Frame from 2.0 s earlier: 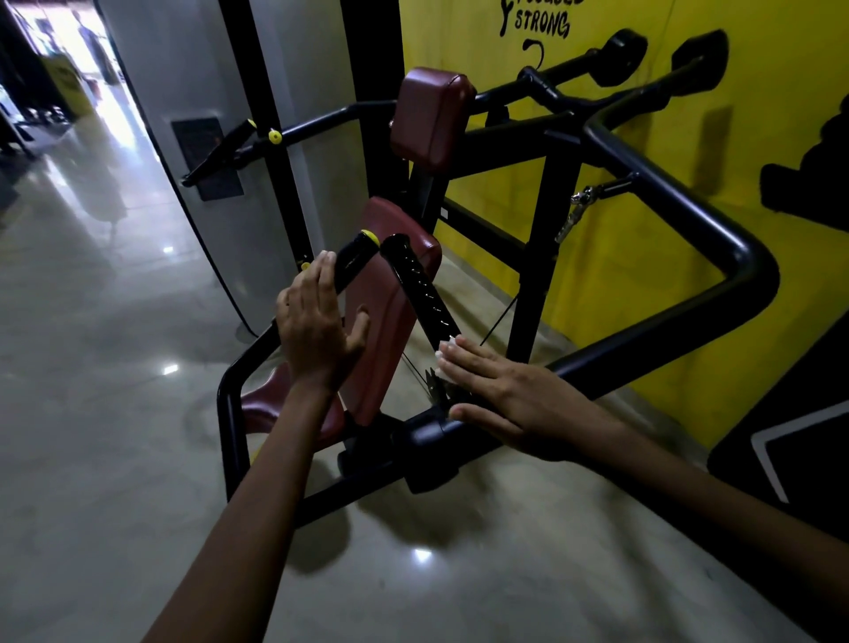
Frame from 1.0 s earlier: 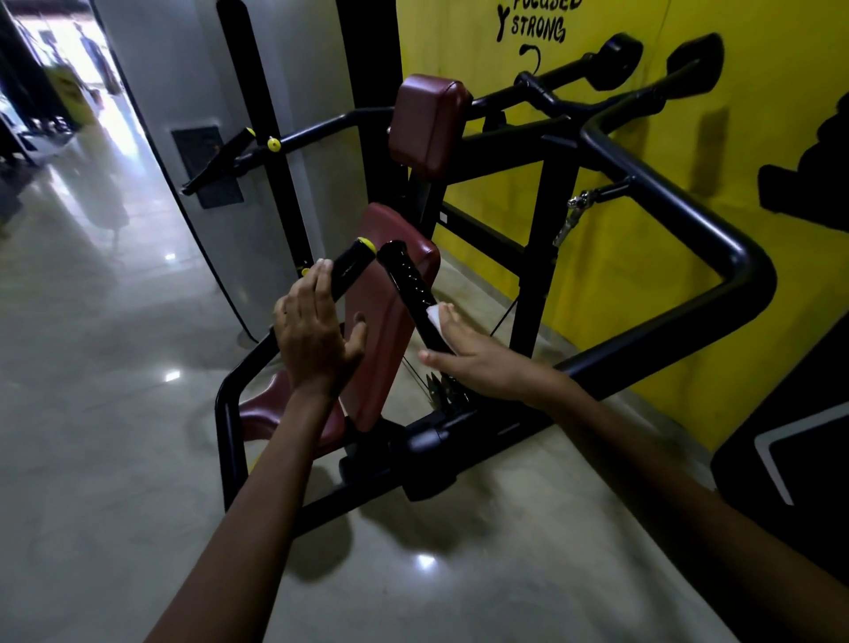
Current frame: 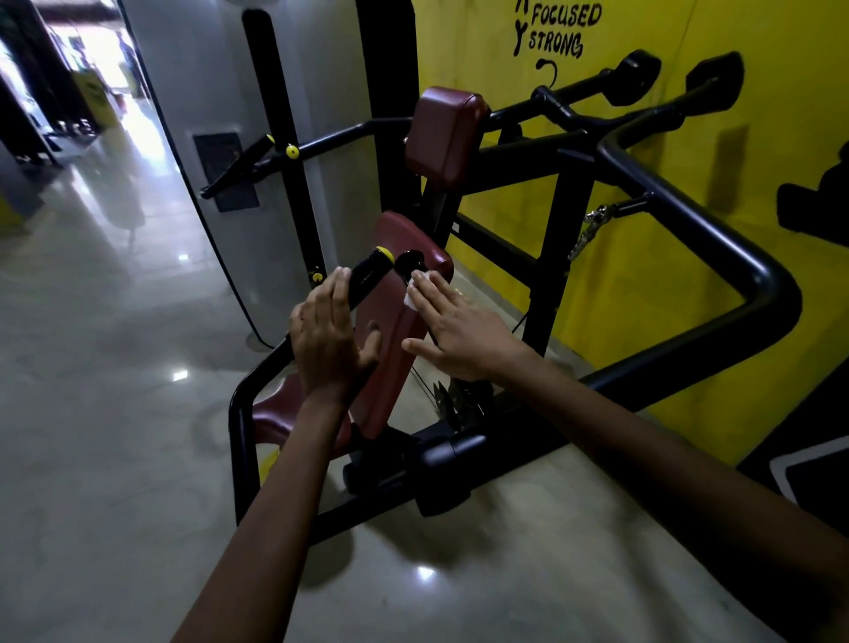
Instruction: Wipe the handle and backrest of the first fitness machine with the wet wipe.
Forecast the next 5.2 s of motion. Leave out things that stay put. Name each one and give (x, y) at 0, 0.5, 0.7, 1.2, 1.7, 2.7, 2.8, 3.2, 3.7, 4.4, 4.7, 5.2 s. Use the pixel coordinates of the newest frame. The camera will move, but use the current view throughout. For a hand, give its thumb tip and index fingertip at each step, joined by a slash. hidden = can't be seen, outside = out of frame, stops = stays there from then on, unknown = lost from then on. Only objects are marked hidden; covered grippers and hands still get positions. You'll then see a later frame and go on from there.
white wet wipe: (411, 294) (407, 292) (408, 297) (419, 283) (429, 270) (359, 261) (360, 261) (348, 269) (333, 279) (338, 270) (346, 267) (320, 289)
left hand: (371, 323)/(341, 270) (369, 325)/(340, 270) (370, 325)/(341, 270) (370, 325)/(341, 269) (372, 326)/(341, 270) (332, 366)/(299, 320) (324, 375)/(290, 328) (323, 378)/(291, 337) (328, 377)/(286, 325) (323, 382)/(281, 330) (321, 381)/(280, 338) (318, 388)/(271, 345)
right hand: (402, 337)/(410, 276) (401, 361)/(399, 295) (406, 359)/(401, 295) (384, 293)/(390, 257) (403, 284)/(408, 292) (387, 272)/(362, 237) (376, 273)/(366, 239) (356, 286)/(357, 248) (328, 304)/(344, 253) (313, 303)/(350, 244) (332, 299)/(362, 240) (300, 316)/(328, 262)

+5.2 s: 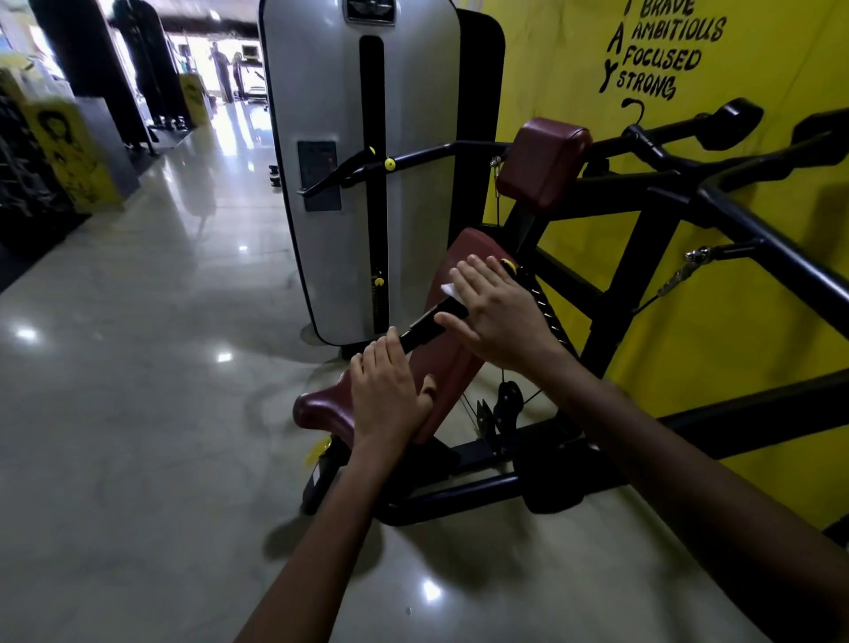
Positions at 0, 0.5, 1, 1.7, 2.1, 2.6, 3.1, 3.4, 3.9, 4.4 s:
white wet wipe: (451, 290) (427, 318) (423, 330) (413, 332) (432, 318) (440, 308) (433, 311) (447, 301) (469, 283) (484, 269)
left hand: (428, 380)/(391, 335) (425, 381)/(388, 338) (420, 382)/(383, 359) (420, 380)/(381, 355) (422, 383)/(383, 361) (422, 371)/(380, 345) (432, 374)/(385, 340) (446, 381)/(398, 318) (431, 396)/(397, 337) (429, 397)/(396, 338)
right hand: (438, 311)/(456, 267) (422, 343)/(429, 297) (433, 353)/(430, 317) (432, 337)/(418, 322) (453, 322)/(435, 312) (456, 330)/(443, 319) (450, 335)/(437, 328) (458, 320)/(444, 305) (467, 296)/(463, 284) (483, 277)/(480, 269)

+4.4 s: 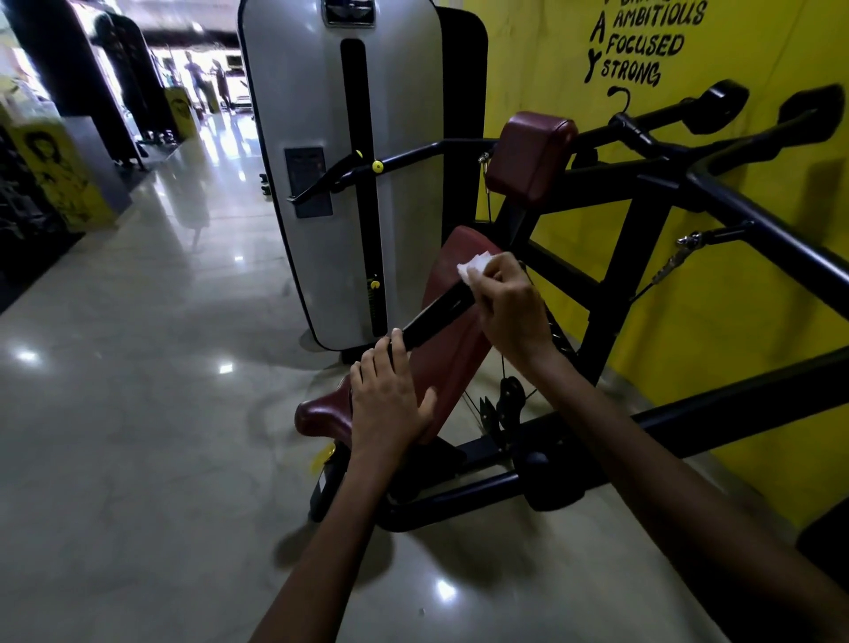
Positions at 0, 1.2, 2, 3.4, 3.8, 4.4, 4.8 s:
white wet wipe: (474, 268) (501, 282) (441, 336) (217, 373) (184, 363) (202, 319) (227, 274)
left hand: (427, 399)/(389, 342) (426, 400)/(390, 342) (427, 389)/(392, 333) (217, 468)/(172, 460) (166, 440)/(130, 427) (142, 370)/(130, 369) (179, 296)/(169, 299)
right hand: (472, 276)/(469, 268) (512, 269)/(509, 296) (452, 342)/(440, 340) (238, 371)/(239, 373) (205, 353)/(207, 356) (200, 317)/(216, 311) (227, 272)/(239, 270)

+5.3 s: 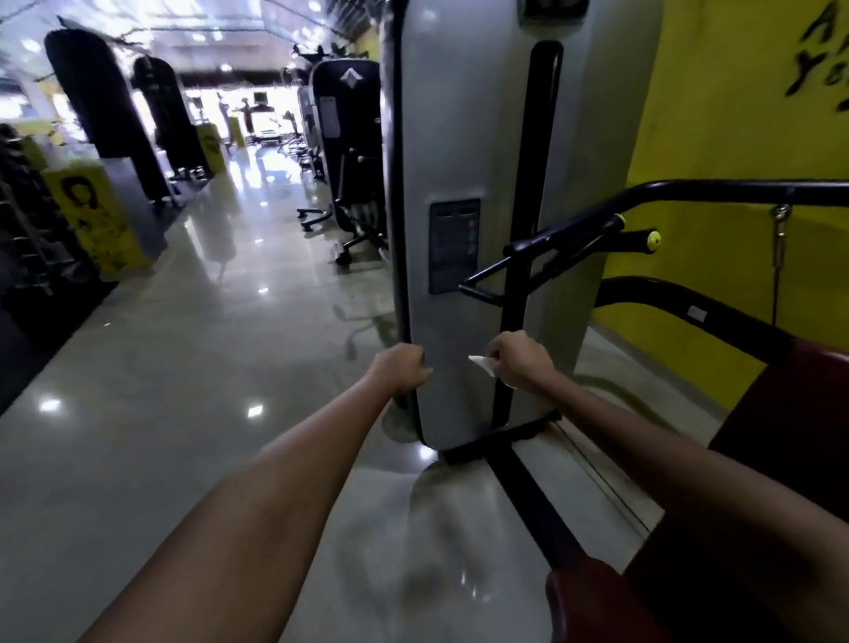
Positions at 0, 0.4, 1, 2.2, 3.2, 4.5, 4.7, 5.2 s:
white wet wipe: (484, 363) (549, 292) (567, 234) (571, 232) (586, 225) (599, 217) (616, 208) (612, 209)
left hand: (433, 368)/(419, 367) (507, 301)/(502, 272) (526, 306)/(525, 281) (545, 235)/(541, 230) (544, 233)/(547, 221) stops
right hand: (485, 360)/(492, 367) (562, 302)/(552, 307) (578, 240)/(573, 239) (570, 241)/(575, 239) (583, 234)/(586, 231) (606, 221)/(605, 216) (621, 213)/(618, 214) (622, 210)/(621, 208)

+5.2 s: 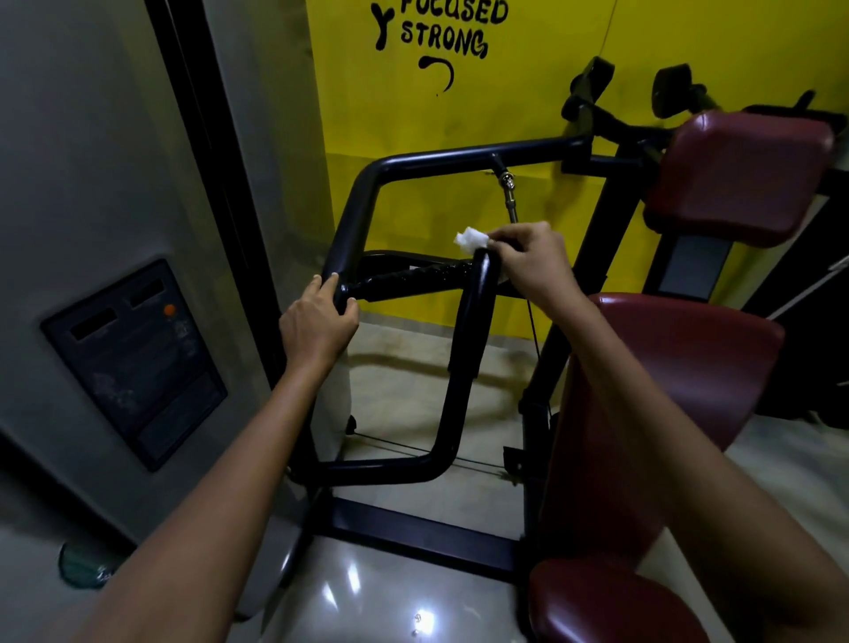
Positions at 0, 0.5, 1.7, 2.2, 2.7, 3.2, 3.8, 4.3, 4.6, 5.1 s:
white wet wipe: (472, 240) (479, 256) (474, 256) (465, 300) (475, 293) (459, 341) (460, 371) (479, 340) (469, 340) (472, 330)
right hand: (496, 240)/(482, 234) (489, 288)/(481, 267) (448, 304)/(464, 257) (444, 355)/(455, 302) (448, 342)/(466, 289) (419, 405)/(443, 344) (417, 447)/(457, 372) (445, 385)/(486, 330) (442, 397)/(470, 337) (413, 383)/(439, 348)

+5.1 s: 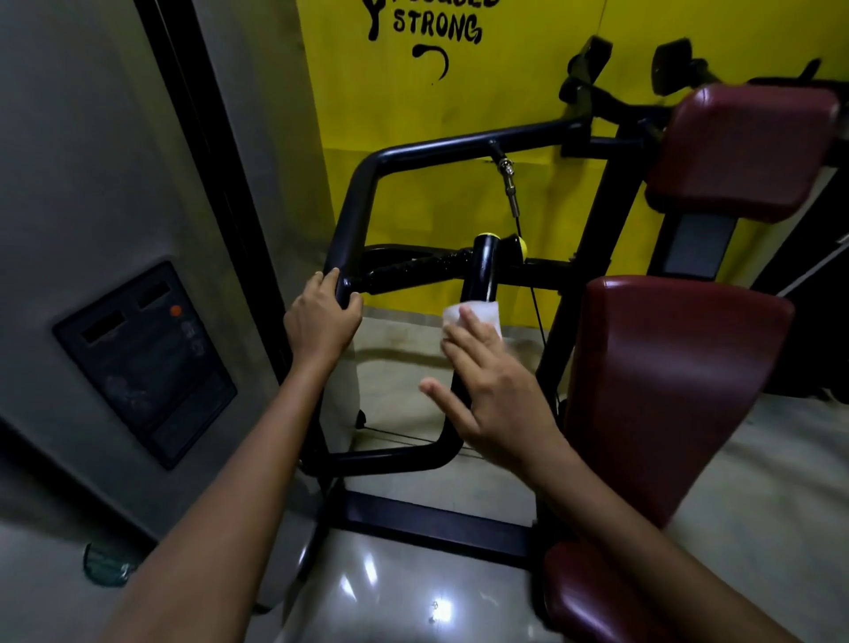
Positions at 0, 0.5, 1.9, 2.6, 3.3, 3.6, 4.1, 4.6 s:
white wet wipe: (475, 317) (480, 290) (482, 258) (491, 249) (384, 251) (376, 253) (401, 268) (408, 257)
left hand: (353, 290)/(330, 266) (352, 290)/(330, 267) (353, 290)/(330, 266) (352, 291)/(330, 267) (352, 307)/(331, 268) (356, 307)/(332, 265) (356, 264)/(346, 241) (355, 261)/(363, 243)
right hand: (419, 371)/(443, 336) (422, 334)/(454, 318) (442, 288)/(457, 256) (497, 272)/(485, 253) (411, 256)/(388, 244) (402, 254)/(382, 252) (418, 276)/(409, 276) (388, 278)/(393, 252)

